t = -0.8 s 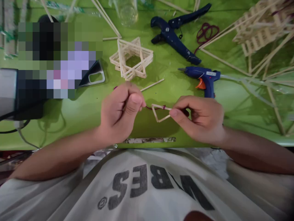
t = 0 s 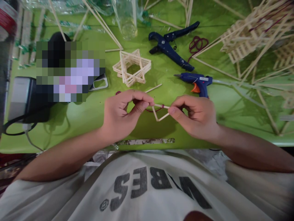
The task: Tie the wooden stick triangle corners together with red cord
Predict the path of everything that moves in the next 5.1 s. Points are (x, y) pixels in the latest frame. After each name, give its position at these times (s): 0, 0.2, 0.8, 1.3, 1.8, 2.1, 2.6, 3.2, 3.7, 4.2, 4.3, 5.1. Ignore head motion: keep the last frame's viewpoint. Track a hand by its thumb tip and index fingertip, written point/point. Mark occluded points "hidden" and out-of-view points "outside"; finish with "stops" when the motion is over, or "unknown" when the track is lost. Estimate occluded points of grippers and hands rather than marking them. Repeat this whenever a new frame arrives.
left hand: (150, 103)/(155, 103) (154, 107)/(154, 104) (154, 100)/(151, 97) (143, 88)/(141, 90) (141, 105)/(140, 104) (147, 101)/(144, 100) (145, 103)/(140, 100) (147, 106)/(142, 103) (150, 104)/(148, 98) (150, 106)/(144, 104) (151, 109)/(141, 107) (146, 110)/(142, 106)

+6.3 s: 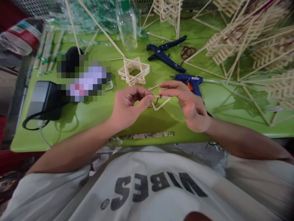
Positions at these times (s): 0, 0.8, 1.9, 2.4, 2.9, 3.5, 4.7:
left hand: (156, 95)/(151, 98) (156, 102)/(155, 104) (157, 106)/(158, 108) (159, 107)/(158, 109) (160, 108)/(160, 107) (158, 107)/(159, 107) (158, 106)/(156, 107)
right hand: (186, 109)/(159, 96) (175, 97)/(177, 102) (165, 113)/(171, 106) (169, 102)/(165, 101) (171, 104)/(172, 91) (168, 106)/(170, 93) (172, 107)/(175, 105)

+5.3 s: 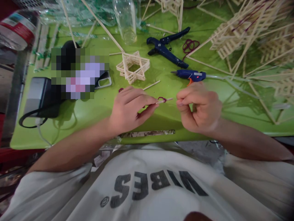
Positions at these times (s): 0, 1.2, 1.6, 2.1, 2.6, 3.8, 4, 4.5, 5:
right hand: (176, 103)/(180, 107) (173, 104)/(180, 102) (176, 105)/(184, 112) (169, 102)/(171, 96) (171, 104)/(169, 103) (172, 109)/(169, 106) (177, 103)/(181, 99) (184, 99)/(183, 102) (177, 99)/(175, 102)

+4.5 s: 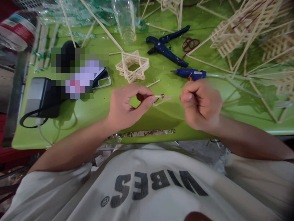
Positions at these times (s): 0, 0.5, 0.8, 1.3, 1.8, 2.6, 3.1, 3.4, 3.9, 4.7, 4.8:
left hand: (158, 98)/(153, 99) (157, 100)/(155, 103) (158, 99)/(155, 102) (156, 95)/(153, 98) (156, 96)/(153, 98) (155, 95)/(152, 98) (158, 99)/(153, 99) (157, 99)/(153, 98) (156, 97)/(153, 99) (153, 94)/(152, 96) (153, 94)/(152, 97)
right hand: (183, 98)/(182, 101) (176, 98)/(174, 102) (175, 100)/(166, 97) (175, 107)/(163, 91) (171, 112)/(162, 94) (170, 106)/(166, 102) (169, 106)/(163, 97) (169, 102)/(166, 90) (170, 95)/(173, 89) (170, 90)/(177, 92) (170, 93)/(179, 92)

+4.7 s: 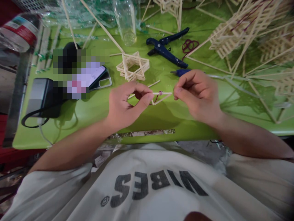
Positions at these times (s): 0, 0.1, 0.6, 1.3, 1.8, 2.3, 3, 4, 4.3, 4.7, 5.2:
left hand: (153, 94)/(152, 96) (154, 94)/(152, 97) (152, 92)/(151, 94) (153, 88)/(147, 92) (151, 88)/(148, 90) (151, 87)/(146, 90) (150, 86)/(147, 89) (158, 104)/(158, 103) (158, 102)/(156, 102) stops
right hand: (170, 90)/(177, 92) (170, 93)/(179, 93) (171, 93)/(173, 88) (167, 89)/(172, 90) (169, 91)/(170, 88) (170, 88)/(171, 86) (172, 86)/(176, 95) (168, 101)/(169, 103) (170, 102)/(170, 105) (172, 102)/(166, 102) (172, 104)/(167, 102)

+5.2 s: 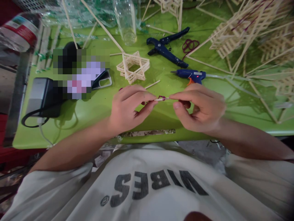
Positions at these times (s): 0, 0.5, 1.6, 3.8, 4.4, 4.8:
small wooden stick triangle with red cord: (162, 99) (161, 99) (161, 98) (158, 96) (163, 96) (163, 92)
left hand: (156, 100)/(156, 101) (157, 101)/(154, 101) (157, 102)/(152, 104) (155, 87)/(149, 93) (152, 87)/(152, 96) (156, 97)/(152, 96)
right hand: (173, 103)/(167, 102) (174, 104)/(166, 104) (170, 111)/(164, 107) (178, 102)/(178, 104) (171, 96)/(167, 95) (170, 96)/(170, 97)

